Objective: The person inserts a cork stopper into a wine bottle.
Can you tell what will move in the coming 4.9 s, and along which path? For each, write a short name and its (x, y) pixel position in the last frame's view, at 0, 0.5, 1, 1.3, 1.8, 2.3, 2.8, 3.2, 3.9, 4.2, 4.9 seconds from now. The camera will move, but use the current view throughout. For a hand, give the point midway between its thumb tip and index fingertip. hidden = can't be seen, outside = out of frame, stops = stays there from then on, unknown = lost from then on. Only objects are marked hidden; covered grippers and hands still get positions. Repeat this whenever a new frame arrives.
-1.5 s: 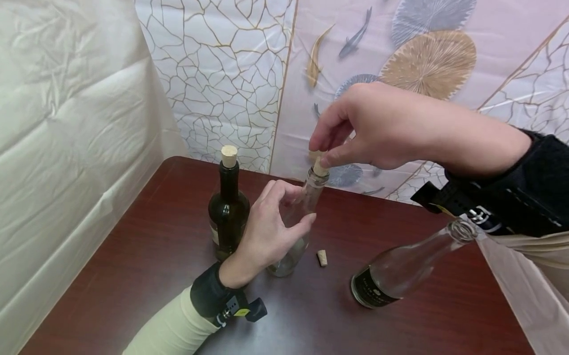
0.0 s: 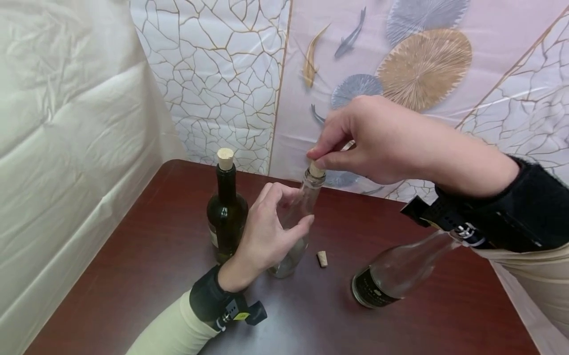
tan cork stopper: (317, 168) (321, 159) (316, 144) (314, 138) stops
clear glass bottle with white label: (293, 227) (295, 221) (294, 208) stops
left hand: (311, 207) (311, 201) (308, 187) (308, 181) (298, 204) (274, 257) (267, 259) (271, 263) (274, 266) stops
right hand: (323, 167) (347, 178) (351, 231) (357, 237) (363, 245) (350, 266) (346, 269) (332, 255) (328, 242) (328, 244) (325, 247)

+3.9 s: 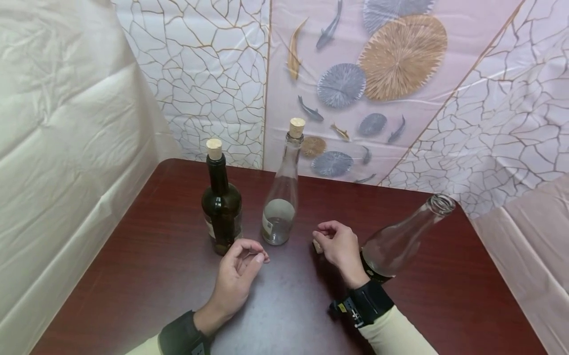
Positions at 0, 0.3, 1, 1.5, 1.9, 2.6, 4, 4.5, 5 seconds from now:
tan cork stopper: (317, 246) (317, 245) (315, 244) (308, 229) (306, 227) (301, 229) (304, 239) (332, 246) (327, 265)
left hand: (267, 252) (269, 253) (271, 254) (289, 241) (308, 230) (304, 232) (304, 240) (323, 228) (381, 223)
right hand: (321, 230) (321, 231) (318, 235) (315, 220) (314, 219) (319, 220) (314, 238) (343, 249) (344, 270)

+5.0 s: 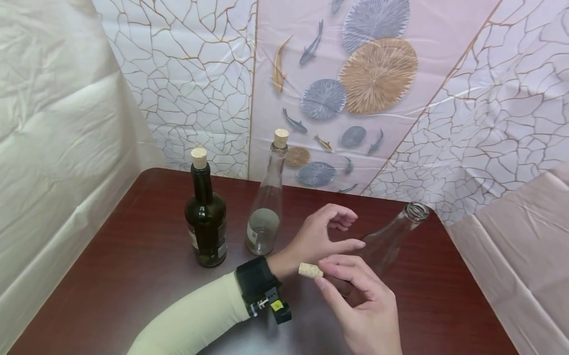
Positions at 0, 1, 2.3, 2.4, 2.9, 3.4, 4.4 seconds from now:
tan cork stopper: (310, 270) (317, 282) (307, 282) (307, 282) (304, 281) (300, 281) (321, 216)
clear glass bottle with black label: (379, 250) (379, 251) (351, 250) (346, 250) (318, 252) (292, 254) (292, 254)
left hand: (362, 229) (406, 228) (378, 230) (374, 230) (343, 230) (318, 228) (317, 228)
right hand: (326, 274) (332, 286) (323, 285) (322, 285) (319, 284) (315, 283) (331, 210)

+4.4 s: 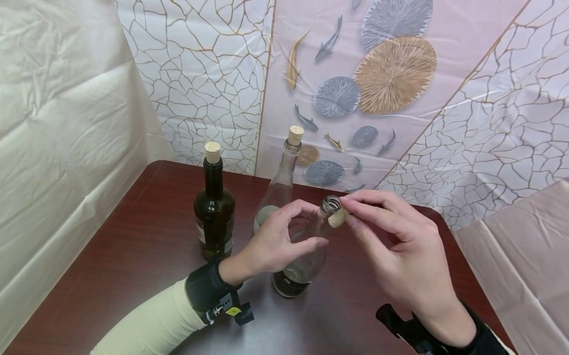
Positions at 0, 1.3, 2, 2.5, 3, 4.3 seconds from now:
tan cork stopper: (338, 217) (331, 199) (331, 198) (334, 197) (332, 198) hidden
right hand: (349, 211) (334, 199) (334, 197) (339, 191) (340, 200) unknown

